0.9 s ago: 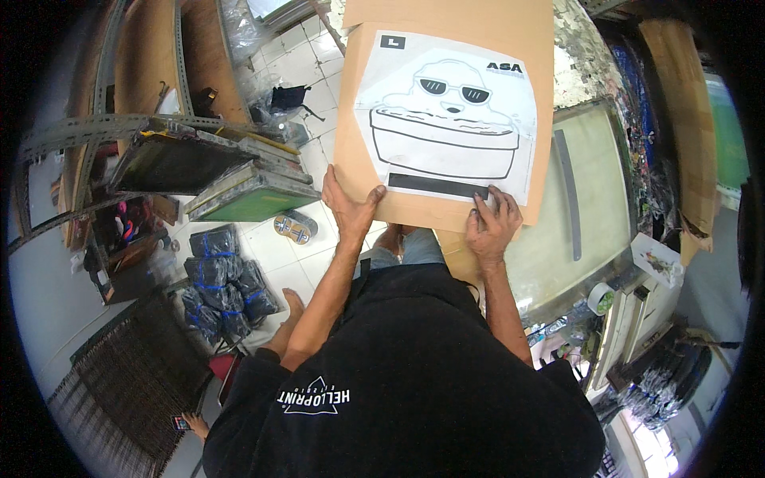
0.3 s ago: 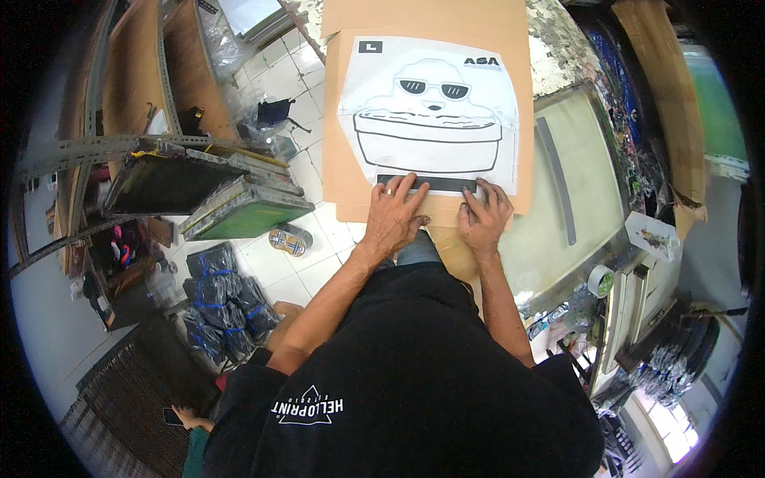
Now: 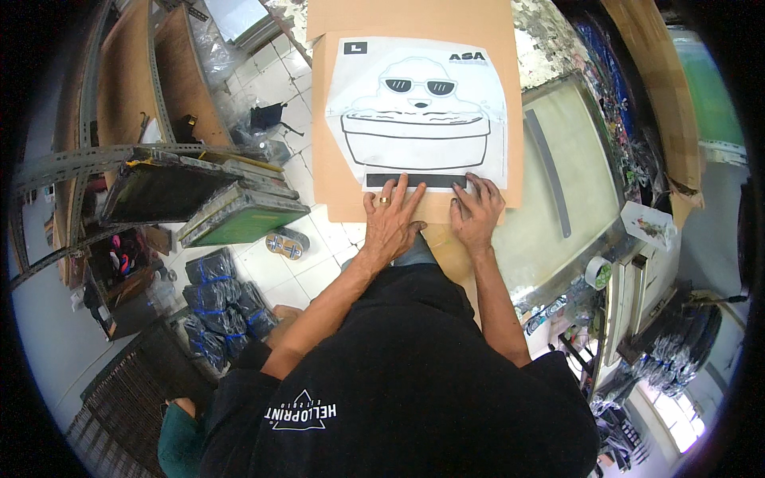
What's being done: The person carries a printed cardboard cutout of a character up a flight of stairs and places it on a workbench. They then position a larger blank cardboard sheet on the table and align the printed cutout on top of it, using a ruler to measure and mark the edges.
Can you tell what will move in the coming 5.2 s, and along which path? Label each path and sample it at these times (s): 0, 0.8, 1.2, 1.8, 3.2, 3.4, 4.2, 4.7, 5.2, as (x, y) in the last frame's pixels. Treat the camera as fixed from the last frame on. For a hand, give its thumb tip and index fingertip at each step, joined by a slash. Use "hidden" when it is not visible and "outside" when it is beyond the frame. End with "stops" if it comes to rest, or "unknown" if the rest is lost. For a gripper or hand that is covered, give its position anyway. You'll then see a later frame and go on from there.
white printed character cutout: (418, 115) (425, 118) (432, 120) (433, 118) (458, 109) stops
left hand: (423, 225)/(423, 186) (428, 222)/(432, 190) (433, 225)/(437, 193) (437, 228)/(436, 191) (456, 219)/(459, 182) (458, 219)/(460, 181) (461, 217)/(458, 180) (458, 220)/(456, 182) (456, 222)/(454, 185)
right hand: (458, 203)/(459, 187) (479, 202)/(479, 192) (485, 203)/(487, 193) (553, 183)/(565, 173) (535, 182)/(566, 183) stops

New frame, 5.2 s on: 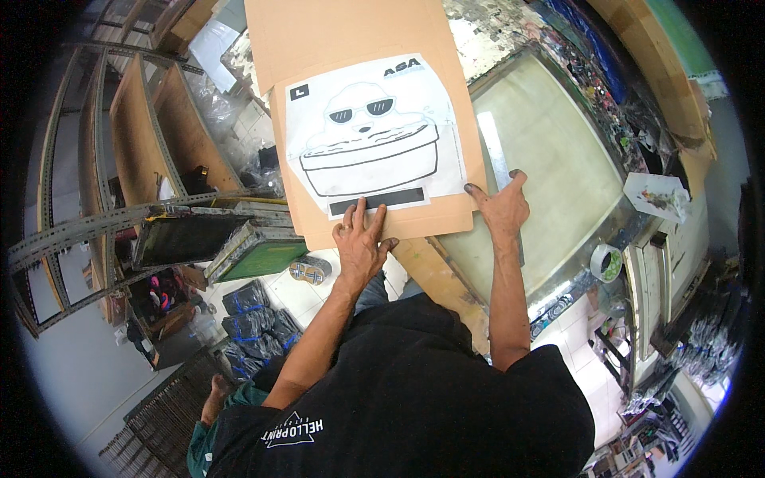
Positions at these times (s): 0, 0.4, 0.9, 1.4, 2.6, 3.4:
white printed character cutout: (367, 137) (366, 137) (364, 137) (362, 139) (357, 144) (345, 154)
metal ruler: (503, 179) (502, 179) (499, 180) (496, 182) (492, 187) (452, 210)
right hand: (473, 188)/(515, 176) (472, 188)/(515, 174) (469, 188)/(513, 176) (468, 189)/(511, 176) (466, 193)/(511, 179) (458, 214)/(471, 202)

